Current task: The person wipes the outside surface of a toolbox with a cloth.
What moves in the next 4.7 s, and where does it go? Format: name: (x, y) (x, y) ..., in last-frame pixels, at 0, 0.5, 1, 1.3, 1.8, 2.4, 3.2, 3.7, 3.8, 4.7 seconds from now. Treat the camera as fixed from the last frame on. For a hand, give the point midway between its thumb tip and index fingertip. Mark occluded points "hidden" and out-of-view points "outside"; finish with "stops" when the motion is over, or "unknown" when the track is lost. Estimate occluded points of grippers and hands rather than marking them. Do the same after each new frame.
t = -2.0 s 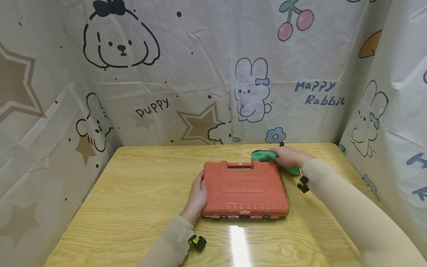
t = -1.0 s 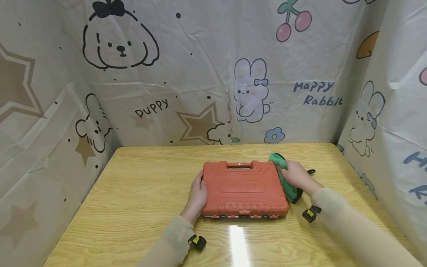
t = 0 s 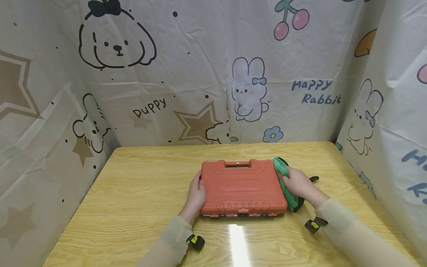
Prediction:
green cleaning cloth: (286, 185) (290, 195) (294, 208) (296, 215) (299, 227) (291, 237) (268, 244) (254, 244) (250, 245) (221, 247)
right hand: (273, 174) (277, 184) (279, 195) (282, 202) (281, 212) (278, 218) (258, 220) (244, 221) (241, 221) (214, 222)

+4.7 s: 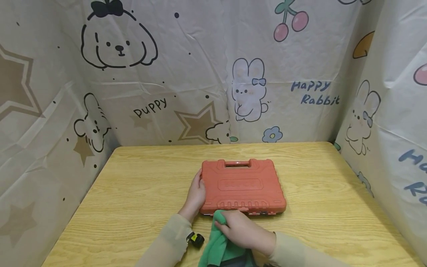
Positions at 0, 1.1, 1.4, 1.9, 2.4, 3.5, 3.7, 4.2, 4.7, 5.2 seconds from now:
green cleaning cloth: (222, 245) (225, 245) (230, 242) (241, 216) (252, 202) (244, 186) (244, 185) (241, 188) (240, 185) (237, 182)
left hand: (198, 172) (197, 171) (197, 172) (198, 172) (198, 171) (198, 172) (198, 168) (218, 162) (225, 163) (223, 161)
right hand: (215, 221) (213, 224) (219, 222) (241, 206) (252, 185) (255, 163) (254, 162) (248, 165) (245, 162) (243, 158)

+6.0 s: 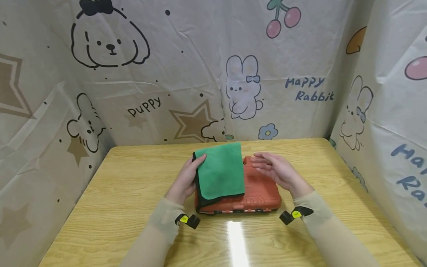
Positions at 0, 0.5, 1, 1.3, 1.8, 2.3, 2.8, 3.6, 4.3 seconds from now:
green cleaning cloth: (220, 173) (208, 169) (183, 163) (174, 161) (185, 161) (186, 162) (183, 165) (182, 169) (179, 174)
left hand: (204, 154) (189, 149) (166, 147) (158, 146) (179, 149) (192, 159) (191, 164) (191, 167) (191, 173)
right hand: (251, 153) (265, 156) (264, 158) (262, 160) unknown

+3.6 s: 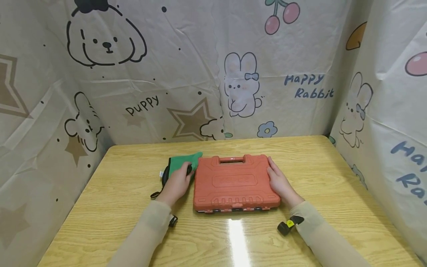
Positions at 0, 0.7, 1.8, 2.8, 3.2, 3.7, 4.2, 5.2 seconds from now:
green cleaning cloth: (180, 168) (177, 173) (174, 183) (171, 195) (170, 199) (171, 200) (174, 194) (178, 177)
left hand: (190, 166) (190, 172) (188, 186) (188, 203) (188, 208) (186, 203) (185, 192) (185, 165)

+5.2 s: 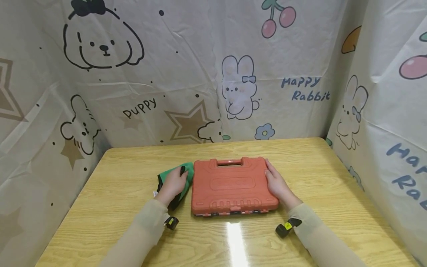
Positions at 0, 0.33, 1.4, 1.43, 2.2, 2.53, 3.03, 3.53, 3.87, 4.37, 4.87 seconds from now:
green cleaning cloth: (175, 180) (177, 177) (182, 172) (182, 172) (195, 169) (208, 172) (217, 173) (218, 176) (221, 178) (243, 169) (286, 157)
left hand: (183, 168) (184, 164) (177, 159) (177, 158) (188, 152) (196, 152) (204, 153) (203, 154) (203, 154) (203, 155) (213, 162)

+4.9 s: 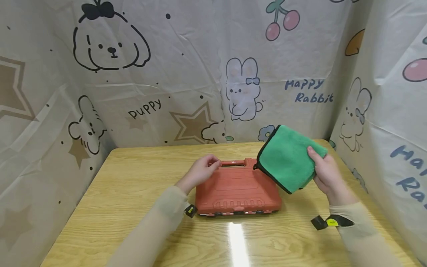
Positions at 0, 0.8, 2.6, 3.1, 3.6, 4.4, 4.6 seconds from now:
green cleaning cloth: (290, 158) (316, 162) (308, 174) stops
red plastic toolbox: (238, 187) (238, 187) (238, 187) (238, 187) (237, 182) (236, 175) (235, 171)
left hand: (217, 162) (227, 166) unknown
right hand: (297, 145) (324, 152) (319, 164) stops

